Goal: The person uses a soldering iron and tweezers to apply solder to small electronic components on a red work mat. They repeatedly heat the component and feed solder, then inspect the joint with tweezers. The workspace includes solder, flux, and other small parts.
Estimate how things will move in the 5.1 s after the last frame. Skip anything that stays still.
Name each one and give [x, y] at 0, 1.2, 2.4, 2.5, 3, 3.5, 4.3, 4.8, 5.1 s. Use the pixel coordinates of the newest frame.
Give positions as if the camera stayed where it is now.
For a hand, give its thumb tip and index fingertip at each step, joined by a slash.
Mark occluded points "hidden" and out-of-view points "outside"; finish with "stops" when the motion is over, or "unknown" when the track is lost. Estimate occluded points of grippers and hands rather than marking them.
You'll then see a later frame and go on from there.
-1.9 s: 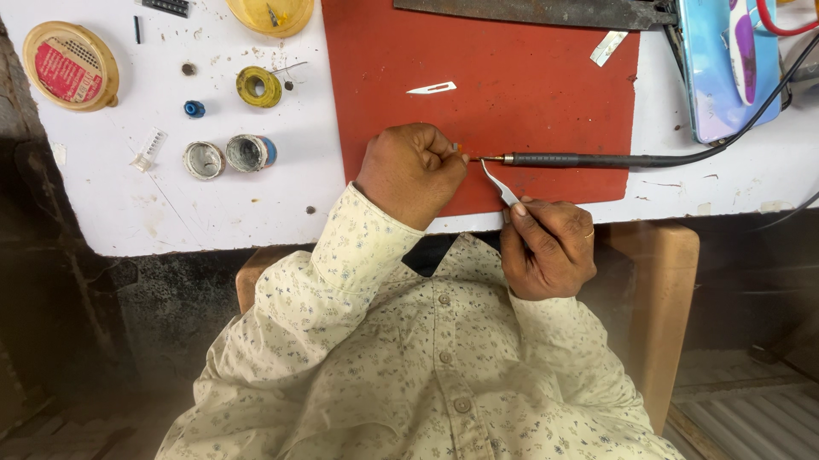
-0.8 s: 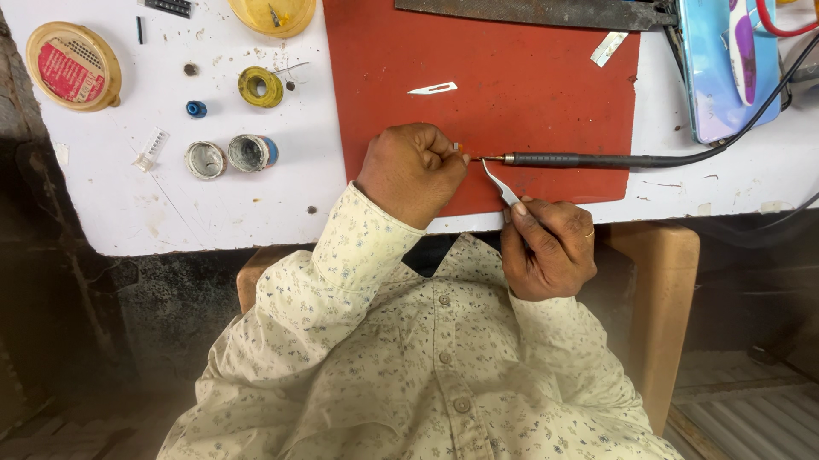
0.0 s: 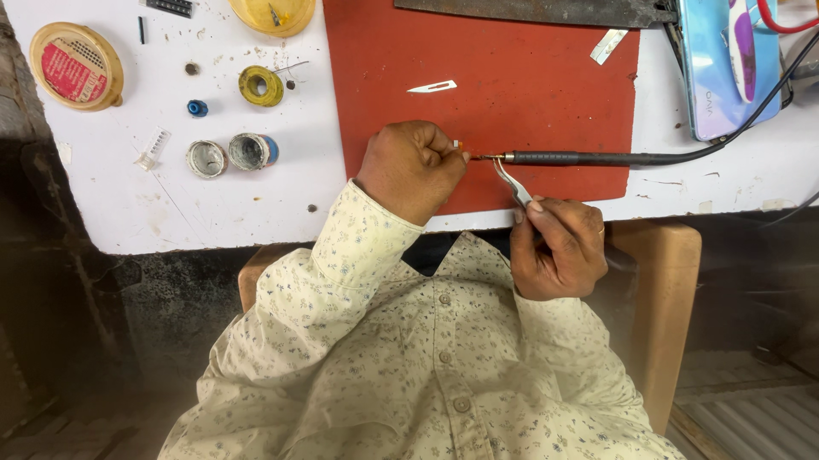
right hand: [521, 207]/[532, 207] [522, 192]/[530, 192] stops

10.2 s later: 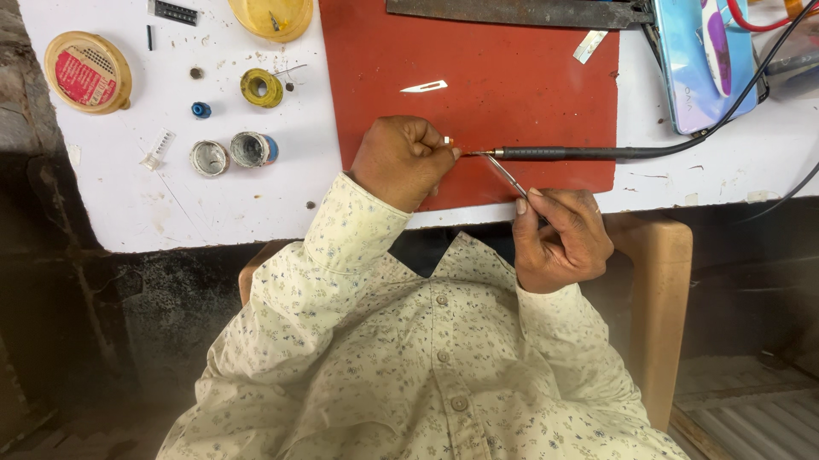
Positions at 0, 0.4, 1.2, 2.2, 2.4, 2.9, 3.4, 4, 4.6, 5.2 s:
curved metal tweezers: [518, 189] [521, 188] [523, 183] [520, 179] [520, 178] [531, 175] [569, 170] [554, 187] [511, 166] [507, 169]
small orange flex component with white connector: [457, 148] [454, 145] [447, 138] [439, 134] [439, 134] [433, 114] [412, 77] [429, 165] [414, 192] [414, 192]
left hand: [455, 152]/[444, 166] [453, 148]/[440, 163] [446, 140]/[434, 151] [438, 137]/[430, 144] [437, 137]/[430, 144] [431, 115]/[421, 128] [410, 77]/[397, 93] [424, 165]/[410, 182] [411, 192]/[399, 207] [412, 194]/[405, 206]
right hand: [524, 196]/[533, 193] [524, 195]/[532, 192] [525, 192]/[539, 187] [523, 189]/[537, 184] [522, 190]/[536, 185] [532, 180]/[545, 173] [570, 183]/[587, 168] [558, 203]/[562, 180] [513, 164]/[513, 147] [504, 166]/[505, 148]

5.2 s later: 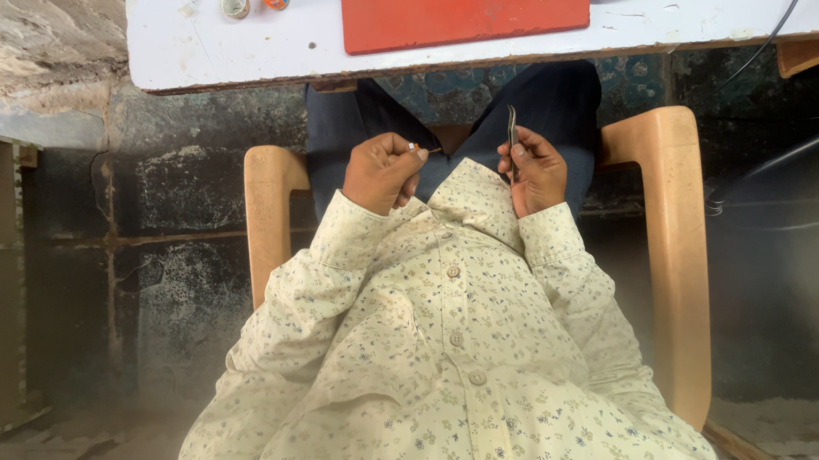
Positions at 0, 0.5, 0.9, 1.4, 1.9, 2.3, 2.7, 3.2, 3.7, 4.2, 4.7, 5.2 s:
curved metal tweezers: [512, 141] [515, 143] [519, 147] [501, 154] [503, 155] [514, 151] [534, 145] [561, 110] [569, 114] [568, 123] [593, 94] [531, 44]
small orange flex component with white connector: [425, 149] [429, 154] [436, 159] [446, 166] [448, 170] [447, 167] [442, 161] [428, 160] [424, 161] [424, 163] [418, 125] [447, 56]
left hand: [424, 150]/[417, 164] [427, 153]/[422, 169] [436, 160]/[431, 175] [444, 169]/[438, 183] [447, 173]/[441, 186] [446, 170]/[440, 183] [443, 164]/[437, 177] [430, 164]/[425, 176] [425, 164]/[420, 175] [427, 166]/[422, 177] [419, 128]/[412, 141] [443, 56]/[433, 72]
right hand: [509, 137]/[509, 121] [513, 139]/[512, 126] [489, 155]/[477, 145] [469, 170]/[459, 165] [470, 166]/[461, 172] [481, 159]/[467, 165] [496, 151]/[482, 155] [528, 103]/[501, 109] [528, 121]/[504, 111] [514, 127]/[507, 129] [528, 104]/[531, 100] [516, 44]/[518, 42]

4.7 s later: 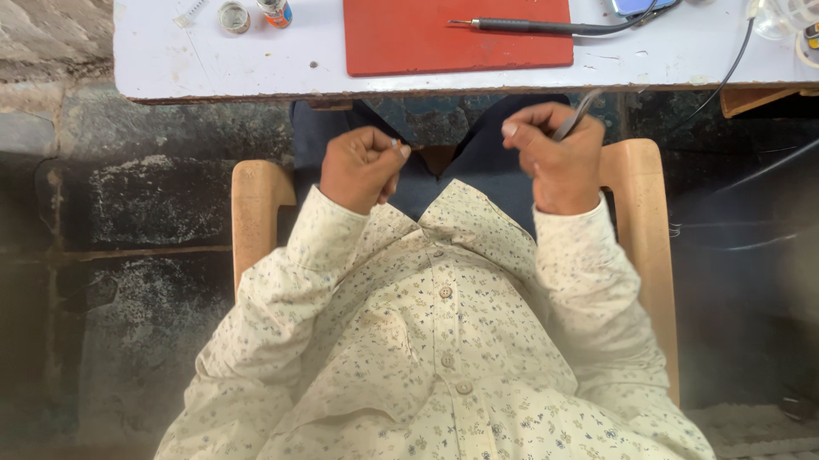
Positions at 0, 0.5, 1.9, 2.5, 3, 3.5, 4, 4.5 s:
curved metal tweezers: [568, 123] [511, 75] [526, 139] [536, 145] [543, 142] [542, 134] [534, 141] [502, 153]
small orange flex component with white connector: [404, 146] [432, 82] [450, 119] [469, 129] [474, 130] [480, 130] [472, 117] [464, 107]
left hand: [405, 148]/[398, 161] [429, 81]/[419, 96] [448, 118]/[436, 135] [461, 122]/[448, 141] [463, 125]/[458, 142] [467, 126]/[467, 138] [464, 121]/[463, 128] [456, 115]/[452, 122]
right hand: [509, 130]/[512, 126] [497, 74]/[500, 73] [477, 132]/[481, 115] [484, 135]/[490, 127] [489, 135]/[492, 127] [497, 131]/[497, 126] [484, 117]/[491, 115] [472, 112]/[480, 100]

